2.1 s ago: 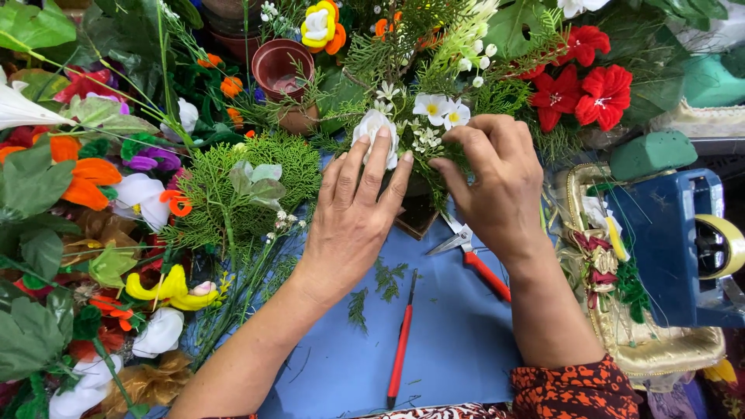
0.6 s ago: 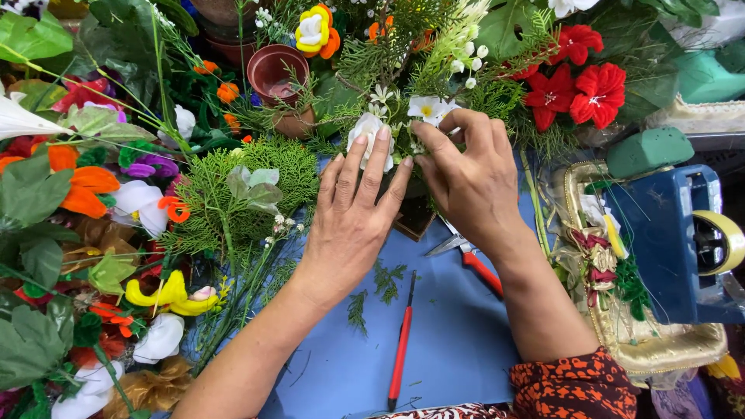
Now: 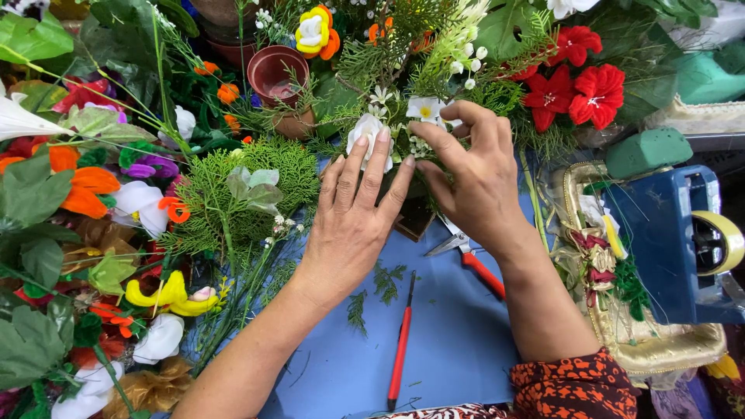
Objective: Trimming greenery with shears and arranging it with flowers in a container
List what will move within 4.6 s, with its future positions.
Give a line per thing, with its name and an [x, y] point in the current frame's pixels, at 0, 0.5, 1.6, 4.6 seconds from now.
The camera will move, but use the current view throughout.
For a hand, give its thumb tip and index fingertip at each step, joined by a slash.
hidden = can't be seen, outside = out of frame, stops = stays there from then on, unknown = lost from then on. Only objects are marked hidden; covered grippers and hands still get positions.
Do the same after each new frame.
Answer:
left hand: [381, 196]/[411, 157] [380, 199]/[407, 163] [222, 208]/[211, 211] unknown
right hand: [423, 157]/[417, 124] [436, 158]/[402, 135] [558, 173]/[564, 143] [509, 187]/[504, 168]

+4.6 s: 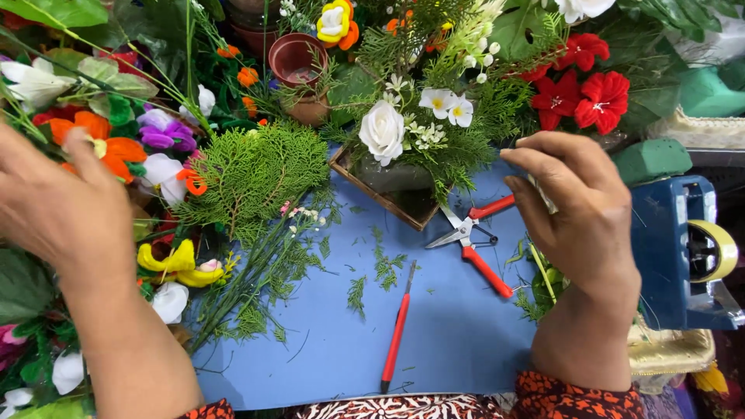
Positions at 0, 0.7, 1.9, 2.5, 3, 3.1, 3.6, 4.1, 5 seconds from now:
red-handled shears: [469, 232] [469, 232] [461, 240] [467, 235] [470, 261] [458, 264] [389, 266] [342, 232] [337, 230]
flat green thuja branch: [254, 175] [254, 175] [269, 167] [283, 167] [274, 171] [274, 171] [269, 168] [281, 167] [285, 164]
right hand: [512, 170]/[509, 151] [478, 218]/[491, 192] [458, 282]/[477, 207] [482, 266]/[486, 225] [492, 291]/[472, 249] [477, 292]/[451, 251] [406, 295]/[395, 259] [362, 270]/[366, 229] [350, 259]/[364, 227]

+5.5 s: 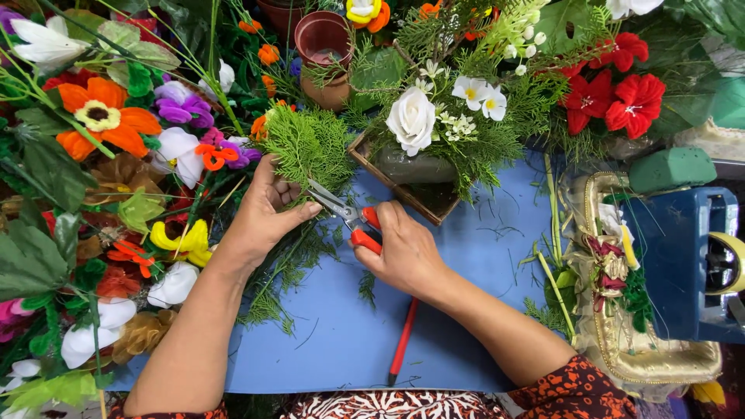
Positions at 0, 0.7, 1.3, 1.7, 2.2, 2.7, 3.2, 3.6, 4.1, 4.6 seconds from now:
red-handled shears: [355, 220] [355, 221] [360, 226] [399, 264] [483, 257] [503, 233] stops
red craft knife: [407, 325] [407, 325] [407, 325] [407, 325] [407, 325] [407, 325] [405, 320] [462, 225] [550, 134] [543, 166]
small green thuja sprig: hidden hidden hidden hidden [267, 150] [241, 166] [288, 178] [321, 198] [381, 204] [420, 174]
left hand: [309, 206]/[287, 162] [316, 208]/[291, 155] [307, 202]/[274, 162] [280, 180]/[261, 133] [273, 177]/[279, 162] [236, 167]/[236, 160] [299, 182]/[290, 161] [323, 196]/[327, 188] [376, 213]/[379, 198] [406, 186]/[413, 172]
right hand: [359, 249]/[375, 218] [356, 247]/[374, 221] [362, 254]/[380, 228] [415, 293]/[420, 255] [487, 287]/[495, 240] [456, 280]/[453, 253] [425, 308]/[420, 301] [438, 257]/[433, 248] [498, 149]/[491, 149] [496, 159]/[489, 151]

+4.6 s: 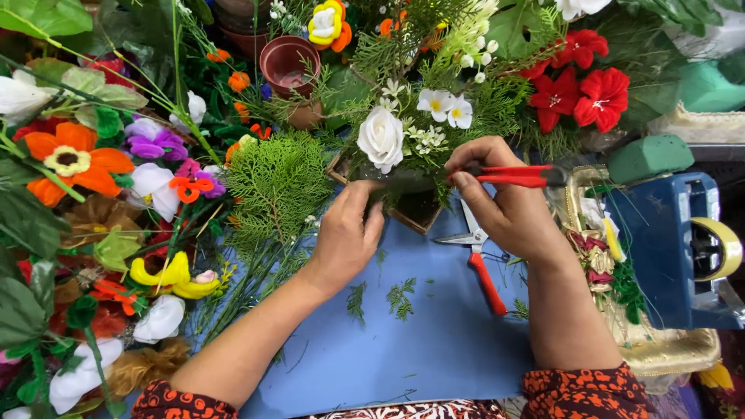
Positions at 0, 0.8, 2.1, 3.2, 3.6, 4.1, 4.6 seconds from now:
red craft knife: [501, 176] [479, 169] [452, 176] [470, 178] [460, 175] [450, 172] [437, 178]
small green thuja sprig: [390, 190] [388, 189] [401, 180] [408, 180] [405, 183] stops
left hand: [378, 203]/[383, 189] [384, 201]/[375, 194] [383, 201]/[398, 186] [384, 204]/[398, 187] [384, 211]/[395, 198] stops
right hand: [459, 171]/[451, 163] [441, 171]/[441, 163] [425, 174]/[422, 167] [437, 175]/[433, 167] [428, 175]/[425, 166] [421, 171]/[420, 163] [413, 178]/[413, 169]

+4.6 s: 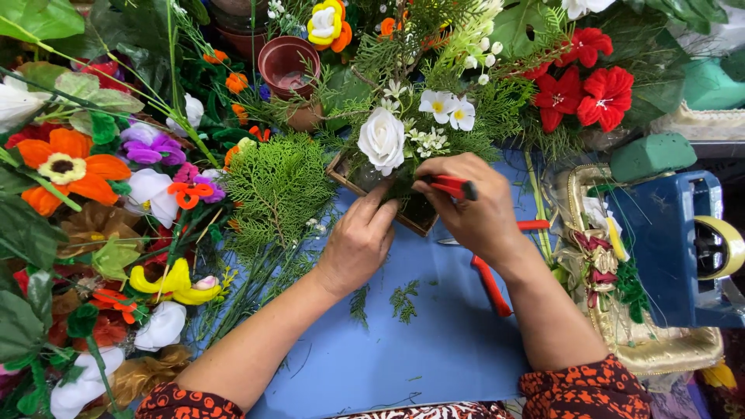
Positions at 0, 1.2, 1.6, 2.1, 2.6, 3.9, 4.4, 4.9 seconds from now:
red craft knife: [446, 185] [358, 309] [348, 299] stops
small green thuja sprig: [403, 184] [388, 186] [396, 205] [421, 235] [437, 190] [420, 179] [418, 177] hidden
left hand: [388, 215]/[398, 202] [370, 198]/[376, 179] [395, 224]/[404, 211] [416, 243]/[426, 242] [412, 231]/[399, 198] [412, 217]/[406, 186] stops
right hand: [417, 182]/[418, 172] [389, 278]/[374, 279] [410, 222]/[391, 205] [428, 234]/[400, 222] [450, 200]/[437, 181] [440, 171]/[438, 162] [435, 170]/[435, 164] [433, 171]/[435, 164]

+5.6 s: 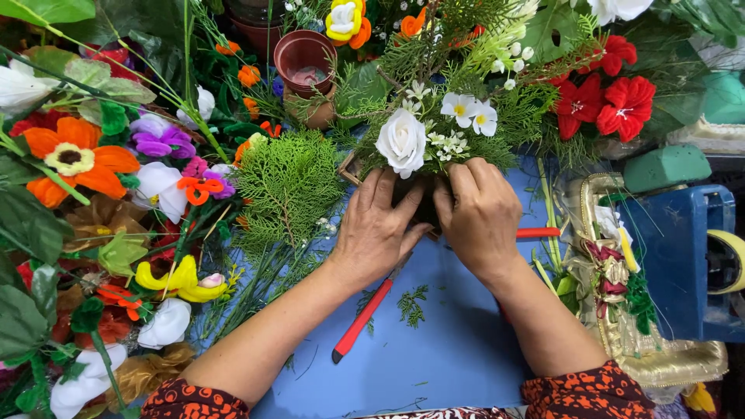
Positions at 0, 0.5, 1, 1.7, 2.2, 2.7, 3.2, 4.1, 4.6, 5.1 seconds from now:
red craft knife: [371, 308] [371, 308] [371, 308] [371, 308] [371, 308] [371, 308] [371, 308] [369, 353] [383, 296] [396, 284]
left hand: [429, 224]/[421, 187] [428, 224]/[419, 184] [424, 218]/[419, 182] [422, 221]/[422, 187] [423, 220]/[422, 186] [422, 221]/[422, 188] [420, 216]/[423, 189] [405, 258]/[400, 234] [366, 295]/[356, 294] [384, 275]/[381, 255]
right hand: [446, 178]/[451, 175] [443, 179]/[453, 174] [448, 181]/[458, 179] [440, 182]/[453, 179] [439, 182]/[449, 178] [440, 184]/[445, 178] [449, 185]/[460, 181] [457, 183]/[465, 180] [471, 182]/[473, 179] [477, 183]/[480, 180]

